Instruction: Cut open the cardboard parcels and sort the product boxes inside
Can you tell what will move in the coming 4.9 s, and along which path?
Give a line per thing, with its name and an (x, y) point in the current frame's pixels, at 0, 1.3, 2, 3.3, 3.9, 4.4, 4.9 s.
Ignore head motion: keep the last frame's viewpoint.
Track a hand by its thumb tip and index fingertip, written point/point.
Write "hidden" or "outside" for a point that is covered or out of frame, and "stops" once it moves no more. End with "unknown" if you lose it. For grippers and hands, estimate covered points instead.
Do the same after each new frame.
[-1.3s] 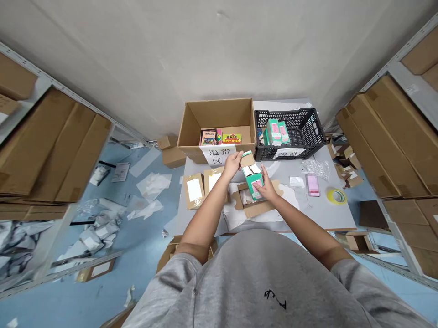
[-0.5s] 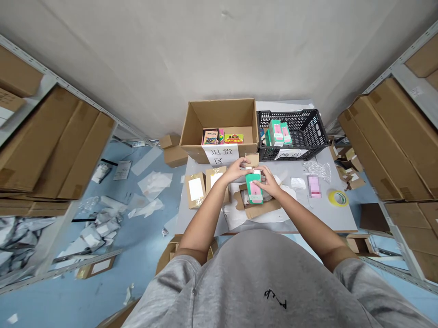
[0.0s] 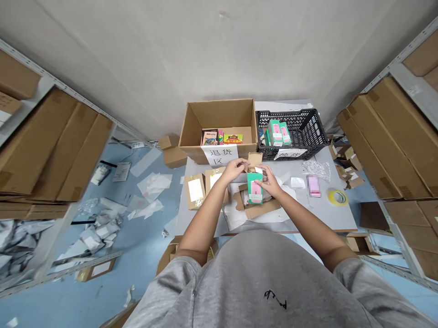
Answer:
green and pink product box: (255, 187) (256, 183) (256, 183) (254, 186) (254, 182) (250, 169) (243, 171)
left hand: (246, 166)/(250, 164) (252, 159)/(256, 162) (252, 160)/(256, 163) (254, 166)/(256, 165) (252, 167)/(254, 156) (253, 163)/(250, 155) (244, 166)/(242, 161)
right hand: (254, 180)/(256, 168) (256, 170)/(259, 154) (256, 171)/(256, 156) (250, 179)/(256, 156) (253, 169)/(254, 155) (253, 169)/(254, 156) (245, 178)/(246, 163)

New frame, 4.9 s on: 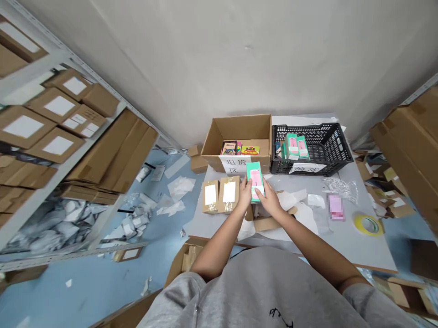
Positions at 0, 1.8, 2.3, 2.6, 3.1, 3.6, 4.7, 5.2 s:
green and pink product box: (255, 181) (225, 148) stops
open cardboard parcel with padding: (267, 215) (267, 215) (266, 216) (269, 213) (271, 212) (269, 209) (343, 196) (415, 188)
left hand: (254, 176)/(254, 171) (221, 144)/(222, 144) (250, 206)/(251, 198) (252, 201)/(251, 195) (252, 201)/(253, 205) (253, 201)/(255, 204) (316, 188)/(315, 182) (277, 193)/(277, 184)
right hand: (255, 188)/(257, 174) (234, 143)/(234, 141) (284, 208)/(299, 203) (286, 211)/(298, 209) (281, 220)/(287, 215) (273, 208)/(270, 205) (362, 208)/(371, 209) (301, 200)/(299, 194)

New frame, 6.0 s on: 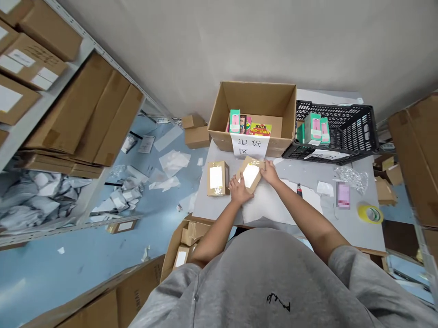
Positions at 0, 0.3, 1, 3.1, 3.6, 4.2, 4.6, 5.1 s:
long taped cardboard parcel: (250, 175) (271, 182) (267, 182) hidden (268, 182) stops
red and black utility knife: (299, 191) (301, 187) (288, 181) (297, 185) (292, 191) (283, 192) stops
left hand: (252, 194)/(241, 172) (255, 197)/(263, 172) (260, 185)/(247, 178) unknown
right hand: (261, 168)/(263, 159) (300, 185)/(299, 182) (290, 182)/(285, 180) (299, 188)/(292, 185) (293, 180)/(288, 185) (284, 184)/(282, 187) stops

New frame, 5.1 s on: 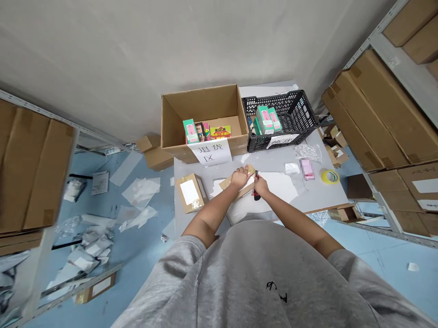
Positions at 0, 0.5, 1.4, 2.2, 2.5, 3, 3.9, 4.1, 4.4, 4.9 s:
red and black utility knife: (257, 185) (256, 182) (266, 177) (267, 177) (268, 185) (267, 186) (268, 186) (266, 187) (266, 187) (266, 181)
left hand: (251, 174)/(247, 166) (251, 173)/(247, 165) (253, 177)/(252, 167) (259, 185)/(252, 177) (261, 186)/(253, 177) (261, 187)/(253, 179) (257, 180)/(255, 179) (256, 179)/(255, 180) (256, 179)/(254, 179) (250, 185)/(243, 165)
right hand: (255, 176)/(253, 180) (254, 174)/(252, 179) (259, 173)/(262, 175) (261, 170)/(261, 171) (264, 181)/(260, 175) (263, 182)/(259, 176) (262, 182)/(259, 177) (262, 182)/(258, 176) (261, 182)/(258, 176) (265, 183)/(263, 180)

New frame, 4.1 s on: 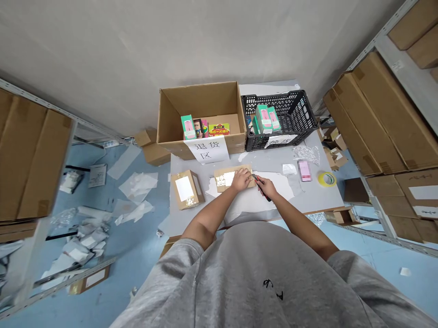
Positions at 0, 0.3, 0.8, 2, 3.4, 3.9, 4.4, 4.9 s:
red and black utility knife: (262, 187) (262, 187) (262, 181) (260, 172) (256, 185) (259, 173) (267, 181) (265, 185)
left hand: (253, 178)/(251, 179) (253, 178)/(251, 178) (246, 184)/(240, 164) (241, 180)/(234, 172) (248, 175)/(245, 169) (248, 179)/(251, 171) (257, 191)/(252, 179) (257, 188)/(253, 178)
right hand: (258, 181)/(255, 176) (257, 181)/(255, 176) (261, 183)/(259, 180) (254, 176)/(257, 172) (253, 178)/(253, 180) (252, 175)/(257, 172) (262, 179)/(263, 172) (262, 185)/(261, 175)

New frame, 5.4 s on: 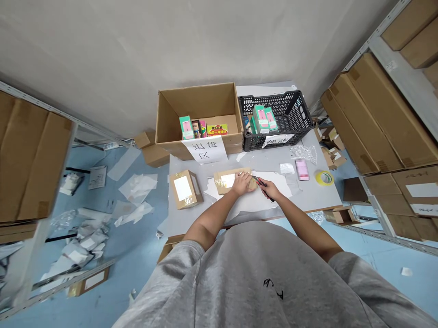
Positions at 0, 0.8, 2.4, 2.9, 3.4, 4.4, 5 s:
red and black utility knife: (264, 187) (263, 188) (264, 183) (264, 183) hidden hidden (228, 176)
left hand: (254, 189)/(252, 180) (253, 181)/(251, 181) (221, 179)/(219, 178) (227, 177)/(222, 177) (218, 168)/(220, 172) (206, 180)/(205, 177) (216, 180)/(213, 173)
right hand: (259, 186)/(256, 177) (258, 186)/(255, 178) (249, 184)/(252, 173) (248, 201)/(252, 178) (246, 172)/(248, 172) unknown

